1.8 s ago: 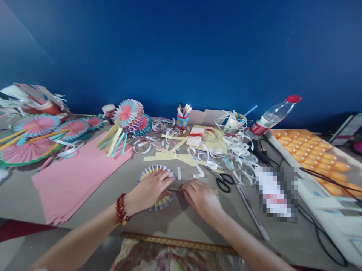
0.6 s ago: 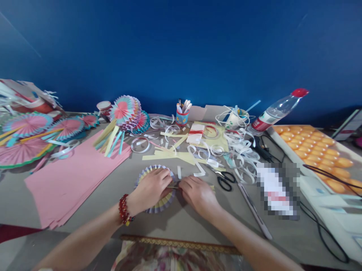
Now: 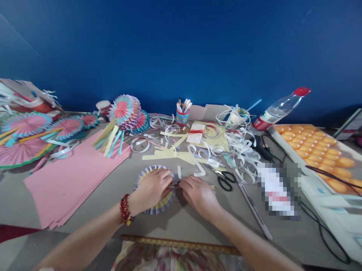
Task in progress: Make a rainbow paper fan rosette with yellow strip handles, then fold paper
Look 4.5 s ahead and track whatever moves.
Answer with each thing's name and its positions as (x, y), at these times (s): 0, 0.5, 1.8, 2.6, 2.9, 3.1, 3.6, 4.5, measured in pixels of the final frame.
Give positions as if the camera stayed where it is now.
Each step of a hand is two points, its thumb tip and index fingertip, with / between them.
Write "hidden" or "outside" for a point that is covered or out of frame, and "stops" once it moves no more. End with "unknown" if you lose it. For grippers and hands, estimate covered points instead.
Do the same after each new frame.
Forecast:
rainbow paper fan rosette with yellow handles: (156, 189) (155, 189) (156, 190) (156, 192) (157, 191) (157, 191) (159, 185) (177, 161)
left hand: (173, 186)/(169, 187) (172, 185)/(169, 187) (172, 186)/(169, 188) (172, 187)/(170, 189) (172, 186)/(170, 190) (173, 186)/(172, 188) (172, 183)/(170, 185) (179, 188)/(180, 196)
right hand: (183, 189)/(180, 189) (183, 189)/(181, 190) (182, 187)/(179, 191) (183, 188)/(179, 192) (184, 188)/(180, 191) (183, 187)/(180, 191) (184, 185)/(183, 188) (201, 173)/(200, 176)

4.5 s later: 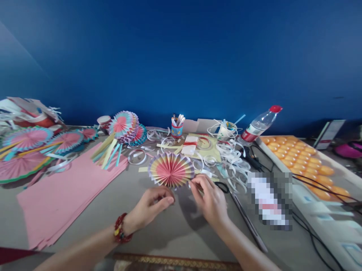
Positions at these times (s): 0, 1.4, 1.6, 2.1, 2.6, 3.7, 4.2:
rainbow paper fan rosette with yellow handles: (171, 172) (171, 158) (169, 156) (169, 160) (170, 162) (174, 164) (176, 164)
left hand: (172, 198)/(174, 207) (178, 183)/(174, 171) (176, 181)/(175, 176) (179, 186)/(178, 180) (180, 189)/(177, 182) (182, 191)/(178, 185) (181, 190)/(179, 190)
right hand: (193, 183)/(193, 186) (182, 186)/(184, 183) (182, 187)/(185, 183) (179, 190)/(183, 187) (180, 188)/(182, 180) (183, 184)/(182, 186) (182, 184)/(182, 186)

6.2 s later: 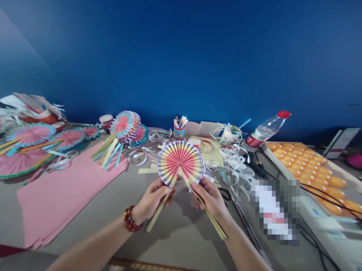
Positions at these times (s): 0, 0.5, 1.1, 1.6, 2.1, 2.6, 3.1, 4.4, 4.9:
rainbow paper fan rosette with yellow handles: (180, 163) (182, 163) (181, 163) (182, 162) (183, 162) (174, 165) (172, 163) (186, 139) (188, 141)
left hand: (172, 188)/(179, 180) (172, 183)/(173, 178) (174, 180)/(172, 182) (173, 181)/(173, 180) (167, 177)/(173, 181) (165, 174)/(168, 169) (164, 173)/(164, 169) (181, 147)/(179, 140) (181, 148)/(179, 148)
right hand: (193, 183)/(191, 182) (191, 184)/(191, 186) (189, 185)/(192, 191) (192, 183)/(192, 188) (194, 181)/(193, 185) (186, 185)/(183, 184) (182, 190)/(181, 191) (184, 165)/(185, 165) (182, 166)/(184, 168)

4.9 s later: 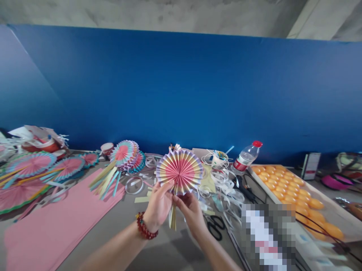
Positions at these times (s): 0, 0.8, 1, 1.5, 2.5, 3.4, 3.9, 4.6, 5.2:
rainbow paper fan rosette with yellow handles: (180, 172) (180, 172) (182, 174) (187, 180) (181, 188) (178, 188) (177, 189) (180, 187) (124, 152)
left hand: (174, 180)/(173, 179) (180, 189)/(180, 193) (180, 187)/(180, 187) (182, 188)/(184, 187) (172, 193)/(173, 190) (170, 198)/(172, 194) (170, 195)/(171, 192) (173, 212)/(172, 212) (118, 170)/(119, 170)
right hand: (175, 196)/(178, 196) (186, 198)/(184, 202) (186, 202)/(184, 202) (197, 196)/(195, 191) (190, 200)/(188, 195) (190, 200)/(188, 194) (189, 201)/(186, 196) (187, 203)/(185, 201) (179, 209)/(176, 206)

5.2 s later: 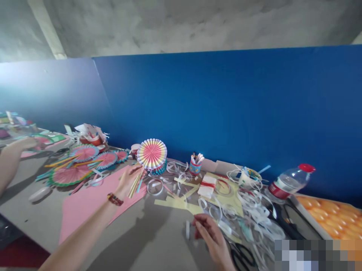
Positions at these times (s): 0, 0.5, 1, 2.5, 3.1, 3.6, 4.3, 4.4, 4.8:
rainbow paper fan rosette with yellow handles: (152, 154) (150, 145) hidden (153, 148) stops
left hand: (145, 168)/(145, 168) (145, 157)/(143, 158) unknown
right hand: (199, 221)/(196, 218) (194, 224)/(191, 223) (193, 223)/(191, 223) (193, 223)/(191, 224) (192, 224)/(190, 225) (192, 224)/(190, 223) stops

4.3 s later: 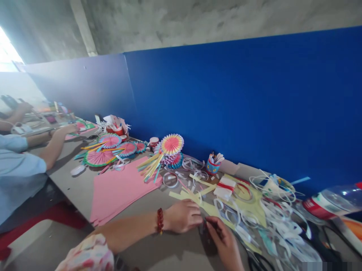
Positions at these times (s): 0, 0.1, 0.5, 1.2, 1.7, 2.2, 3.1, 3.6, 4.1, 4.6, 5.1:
rainbow paper fan rosette with yellow handles: (172, 145) (172, 145) (172, 145) (172, 145) (172, 144) (172, 144) (172, 145) (171, 144) (169, 143) (170, 138) (204, 161)
left hand: (200, 226)/(199, 223) (204, 231)/(202, 226) (202, 236)/(204, 230) (197, 213)/(199, 213) (159, 162)/(158, 156) (160, 162)/(160, 165) (160, 160)/(159, 157) (161, 160)/(161, 158) (163, 158)/(164, 156) (167, 159)/(167, 159) (193, 191)/(193, 188)

